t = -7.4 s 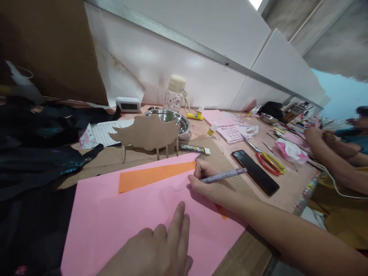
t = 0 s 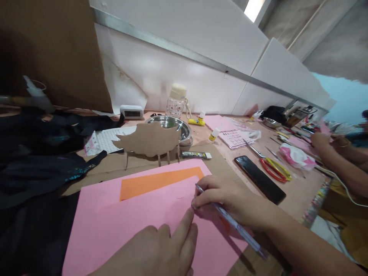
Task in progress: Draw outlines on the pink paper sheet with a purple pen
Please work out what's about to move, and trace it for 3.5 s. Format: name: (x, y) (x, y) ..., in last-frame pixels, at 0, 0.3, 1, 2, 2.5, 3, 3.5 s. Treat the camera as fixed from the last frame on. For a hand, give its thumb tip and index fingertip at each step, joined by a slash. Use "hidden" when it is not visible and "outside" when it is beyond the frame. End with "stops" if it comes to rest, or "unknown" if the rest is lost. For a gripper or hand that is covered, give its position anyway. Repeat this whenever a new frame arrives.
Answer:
purple pen: (230, 220) (220, 217) (220, 202) (236, 190) (224, 182) stops
right hand: (199, 205)/(193, 209) (197, 197)/(194, 204) (202, 184)/(196, 190) (208, 173)/(202, 175) (189, 180)/(204, 186) stops

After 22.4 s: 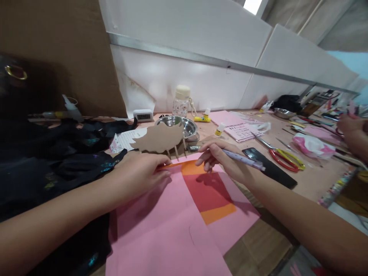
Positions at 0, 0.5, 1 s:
purple pen: (237, 157) (216, 170) (216, 172)
left hand: (168, 171)/(170, 166) (178, 203)/(186, 171) (176, 189)/(181, 179)
right hand: (209, 143)/(200, 153) (191, 164)/(196, 171) (191, 164)/(195, 171)

